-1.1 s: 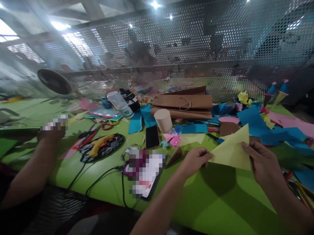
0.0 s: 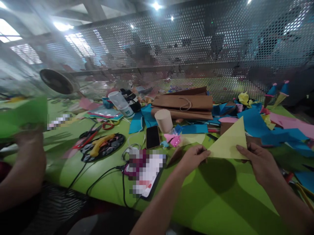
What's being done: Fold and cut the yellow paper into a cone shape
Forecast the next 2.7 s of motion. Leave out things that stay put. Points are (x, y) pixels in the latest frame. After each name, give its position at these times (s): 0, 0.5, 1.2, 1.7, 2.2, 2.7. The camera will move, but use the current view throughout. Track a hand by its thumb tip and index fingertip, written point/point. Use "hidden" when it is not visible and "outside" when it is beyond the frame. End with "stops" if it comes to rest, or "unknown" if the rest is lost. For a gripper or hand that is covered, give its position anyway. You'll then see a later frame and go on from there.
folded yellow paper sheet: (231, 144) (232, 144) (228, 146) (225, 165) (228, 172) (230, 172)
left hand: (211, 151)/(206, 157) (210, 150)/(205, 159) (206, 147)/(206, 151) (216, 155)/(214, 159) (218, 161)/(217, 165) (222, 162)/(217, 167)
right hand: (236, 146)/(238, 148) (236, 147)/(237, 147) (233, 149)/(236, 151) (220, 160)/(221, 154) (220, 158)/(223, 159) (232, 151)/(234, 152)

